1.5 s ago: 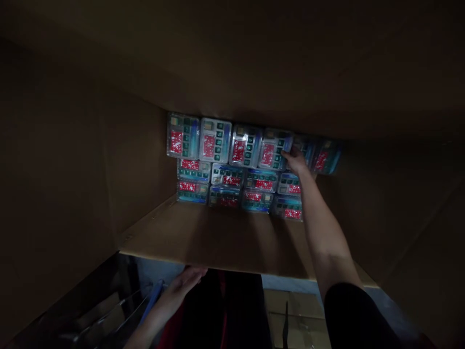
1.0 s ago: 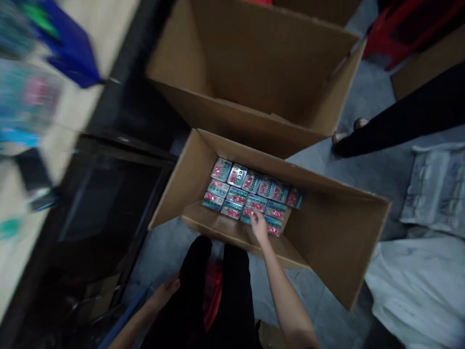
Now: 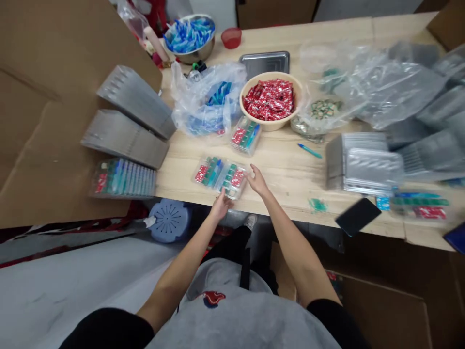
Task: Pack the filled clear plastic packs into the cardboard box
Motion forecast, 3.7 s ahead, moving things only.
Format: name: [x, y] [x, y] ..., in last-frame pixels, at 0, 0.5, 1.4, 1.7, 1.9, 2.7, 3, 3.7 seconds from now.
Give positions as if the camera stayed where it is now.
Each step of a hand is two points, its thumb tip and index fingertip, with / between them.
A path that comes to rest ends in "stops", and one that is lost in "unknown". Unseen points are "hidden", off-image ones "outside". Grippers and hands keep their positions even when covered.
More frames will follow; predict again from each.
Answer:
stack of filled clear packs: [235, 180] [241, 196] [251, 185] [255, 173] [252, 178] [243, 185] [246, 180] [243, 183]
left hand: [224, 185]/[228, 194] [233, 195]/[233, 192] [238, 184]/[238, 179] [227, 176]/[240, 180] [237, 175]/[239, 173] [232, 184]/[231, 180] [236, 182]/[231, 177] [232, 191]/[232, 189]
right hand: [240, 173]/[246, 165] [251, 204]/[253, 201] [246, 208]/[251, 200] [243, 209]/[245, 205] [243, 201]/[250, 193] [258, 199]/[260, 200] [259, 177]/[267, 171] [253, 201]/[252, 197]

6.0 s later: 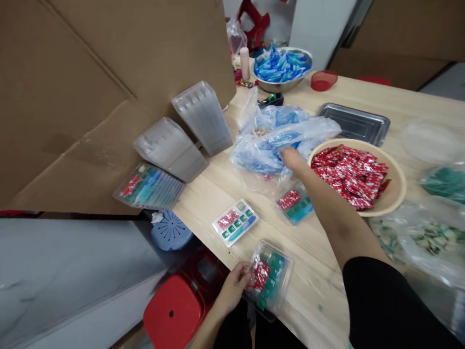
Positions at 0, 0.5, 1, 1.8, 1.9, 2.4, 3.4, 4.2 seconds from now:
stack of filled clear packs: [267, 274] [264, 278] [271, 284] [271, 277] [271, 277] [271, 277] [271, 278] [274, 295]
blue and teal pen: hidden [308, 225] [326, 304] [296, 302] [291, 295] [288, 281] [287, 280] hidden
single clear pack with green pieces: hidden hidden [272, 285] [243, 275] [242, 274] [248, 283] [270, 277] hidden
left hand: [253, 274]/[252, 269] [255, 276]/[252, 268] [264, 292]/[264, 284] [240, 264]/[242, 270] [238, 263]/[238, 270] [244, 265]/[240, 274] [262, 277]/[262, 258] [260, 278]/[261, 267]
right hand: [280, 156]/[279, 157] [337, 219]/[333, 213] [326, 325]/[324, 328] [287, 318]/[291, 318] [282, 312]/[289, 305] [285, 300]/[288, 287] [283, 298]/[284, 284] [288, 343]/[291, 307]

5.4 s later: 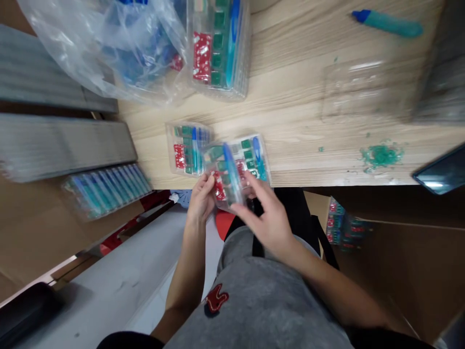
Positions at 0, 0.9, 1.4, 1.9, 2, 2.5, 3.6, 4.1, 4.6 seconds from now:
stack of filled clear packs: [236, 172] [248, 170] [201, 264] [235, 219] [245, 197] [266, 167] [270, 168] stops
stack of filled clear packs: [187, 148] [187, 148] [187, 148] [187, 148] [187, 148] [187, 148] [89, 160] [164, 151] [204, 165]
left hand: [215, 176]/[216, 172] [238, 167]/[241, 163] unknown
right hand: [234, 204]/[240, 169] [263, 173]/[265, 159] unknown

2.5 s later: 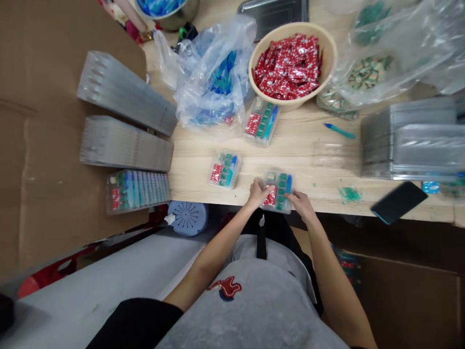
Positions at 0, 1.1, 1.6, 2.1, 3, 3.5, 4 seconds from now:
stack of filled clear packs: [225, 170] [191, 158] [213, 166] [234, 182] stops
stack of filled clear packs: [261, 121] [261, 121] [261, 121] [261, 121] [244, 128] [235, 111] [251, 133]
right hand: [282, 192]/[284, 193] [191, 175]/[205, 154] [219, 173]/[229, 166] [241, 167]/[256, 163] [248, 137]/[259, 124] [237, 145]/[263, 115] [255, 148]/[275, 127]

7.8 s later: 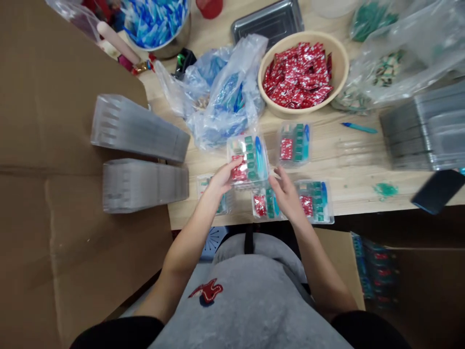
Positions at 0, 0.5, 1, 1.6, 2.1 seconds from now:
stack of filled clear packs: [248, 160] [254, 154] [258, 150] stops
stack of filled clear packs: [213, 194] [213, 194] [214, 193] [207, 195] [186, 202]
right hand: [268, 177]/[274, 162] [293, 173]/[296, 162] [214, 208]/[227, 188] [202, 218]/[215, 191] [188, 242]/[194, 201]

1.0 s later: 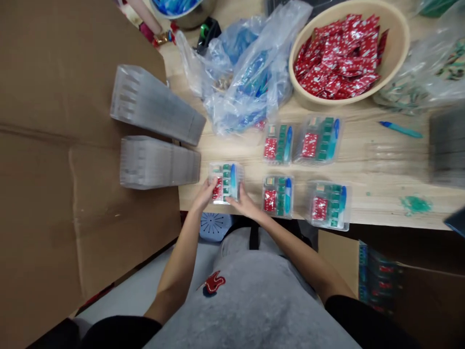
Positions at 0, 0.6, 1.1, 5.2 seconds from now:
stack of filled clear packs: [225, 182] [217, 183] [197, 187] [225, 169]
left hand: [215, 174]/[215, 174] [205, 177]/[209, 181] [191, 174]/[203, 177] [257, 195]/[255, 189]
right hand: [223, 197]/[239, 179] [211, 206]/[227, 180] [197, 228]/[206, 189] unknown

